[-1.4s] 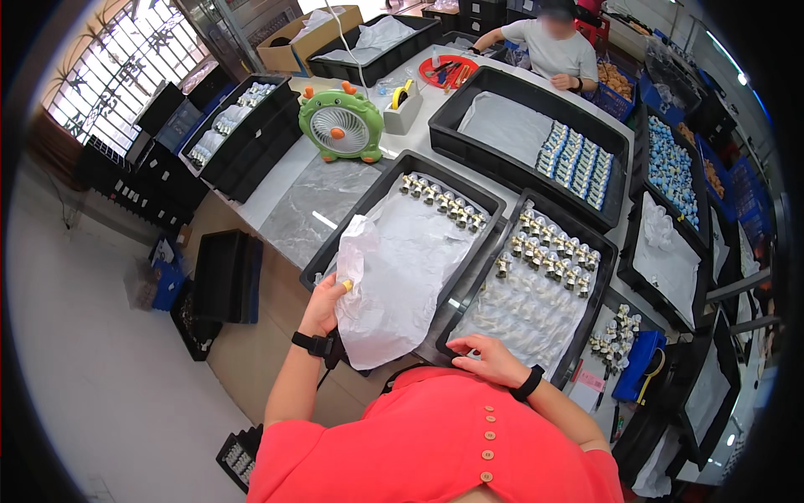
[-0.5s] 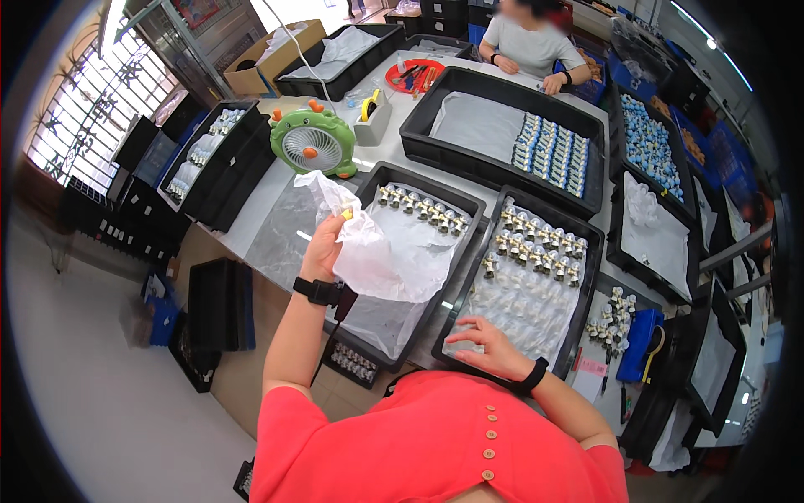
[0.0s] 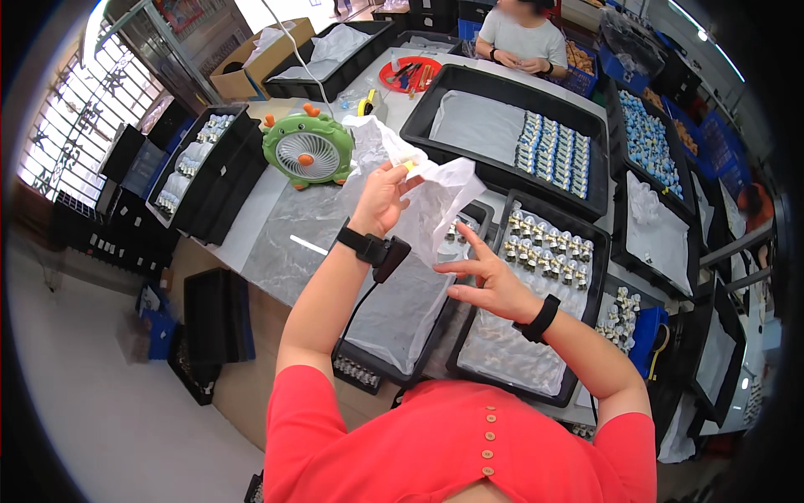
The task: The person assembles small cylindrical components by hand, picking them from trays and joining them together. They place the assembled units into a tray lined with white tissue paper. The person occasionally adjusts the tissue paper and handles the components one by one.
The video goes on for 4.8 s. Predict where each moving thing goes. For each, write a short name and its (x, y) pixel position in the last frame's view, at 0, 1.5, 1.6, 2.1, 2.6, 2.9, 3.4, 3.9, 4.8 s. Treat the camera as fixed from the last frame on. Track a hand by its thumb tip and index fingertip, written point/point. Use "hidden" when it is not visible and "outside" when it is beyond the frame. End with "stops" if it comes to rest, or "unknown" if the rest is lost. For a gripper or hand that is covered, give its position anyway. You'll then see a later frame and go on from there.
white tissue paper sheet: (421, 195) (457, 147) (456, 147) (456, 156) (456, 156) (449, 163) (436, 296) stops
small white and gold figurine: (501, 273) (501, 273) (501, 273) (501, 273) (501, 273) (501, 273) (505, 282) (521, 316) (538, 346)
left hand: (409, 165)/(413, 157) (444, 265)/(442, 257) (450, 261)/(449, 253) (444, 251)/(444, 242) (441, 255)/(439, 257) (444, 228)/(450, 232) (451, 280)/(453, 273) (510, 339)/(509, 299) (520, 360)/(530, 328)
right hand: (454, 293)/(440, 270) (505, 181)/(517, 172) (508, 181)/(518, 172) (514, 221)/(515, 212) (520, 272)/(518, 267) (508, 286)/(511, 281) (501, 298)/(513, 282) (513, 341)/(524, 311) (532, 356)/(549, 342)

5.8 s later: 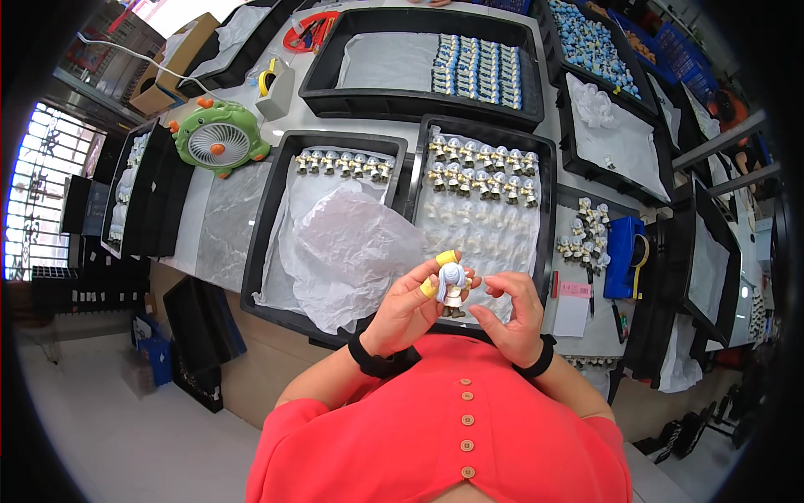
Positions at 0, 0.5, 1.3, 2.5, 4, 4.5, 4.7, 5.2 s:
white tissue paper sheet: (354, 251) (354, 251) (335, 238) (352, 117) (346, 141) (358, 145) (359, 144) (345, 145)
small white and gold figurine: (452, 287) (379, 298) (297, 275) (370, 196) stops
left hand: (434, 275)/(458, 253) (371, 294)/(379, 269) (298, 260)/(312, 257) (383, 201)/(373, 194) (356, 146)/(354, 127) (349, 124)/(338, 135) (342, 123)/(335, 130) (369, 152)/(368, 143)
right hand: (474, 309)/(489, 280) (455, 299)/(454, 280) (391, 290)/(349, 246) (387, 61)/(389, 60) (399, 130)/(402, 114) (396, 151)/(399, 133) (402, 145)/(406, 132) (473, 186)/(473, 172)

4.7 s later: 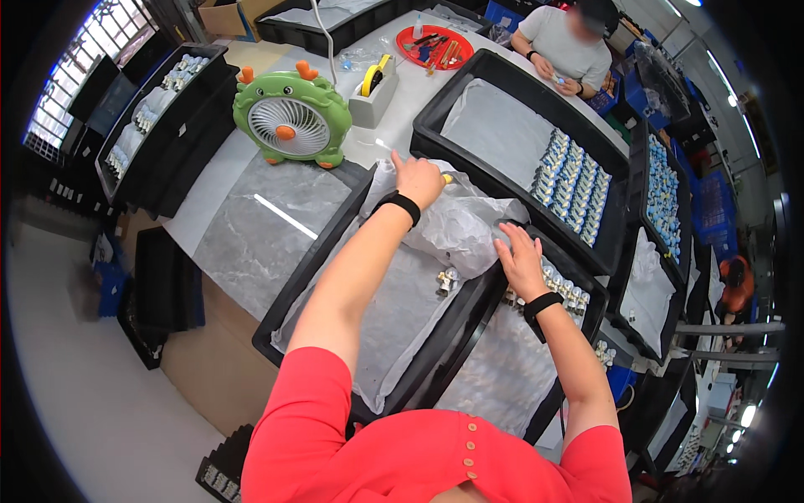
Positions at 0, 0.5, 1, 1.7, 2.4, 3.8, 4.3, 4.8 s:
white tissue paper sheet: (455, 220) (439, 211) stops
small white and gold figurine: (511, 296) (511, 296) (520, 293) (546, 410) (545, 433) (540, 442) (542, 445) (538, 450)
left hand: (439, 180)/(426, 180) (473, 244)/(473, 231) (474, 371)/(478, 361) (528, 424)/(535, 384) (532, 444)/(538, 409) (526, 455)/(536, 416) (528, 438)/(537, 415) (531, 431)/(543, 418)
right hand: (498, 246)/(504, 230) (534, 307)/(539, 294) (507, 308)/(525, 275) (521, 427)/(553, 391) (523, 439)/(554, 422) (517, 447)/(552, 424) (518, 451)/(559, 432) (510, 455)/(566, 432)

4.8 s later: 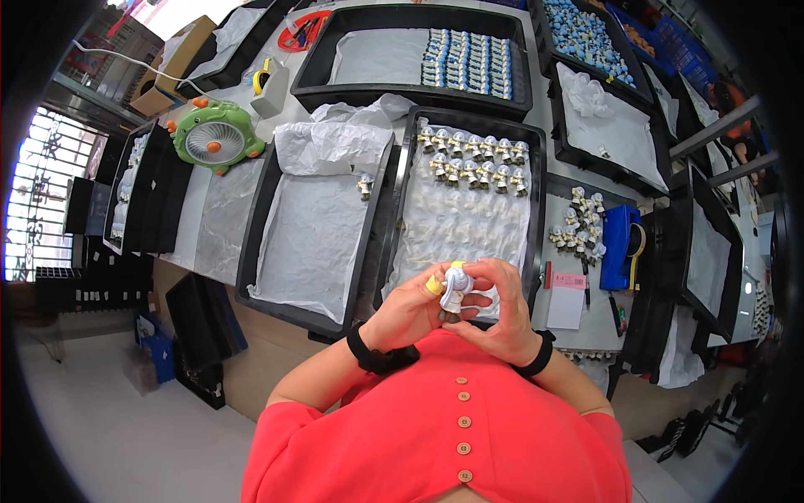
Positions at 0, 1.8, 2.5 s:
small white and gold figurine: (455, 292) (337, 187) (356, 184)
left hand: (439, 271)/(473, 263) (351, 187)/(343, 188) (355, 184)/(346, 177)
right hand: (455, 320)/(482, 259) (460, 291)/(474, 247) (492, 317)/(499, 291)

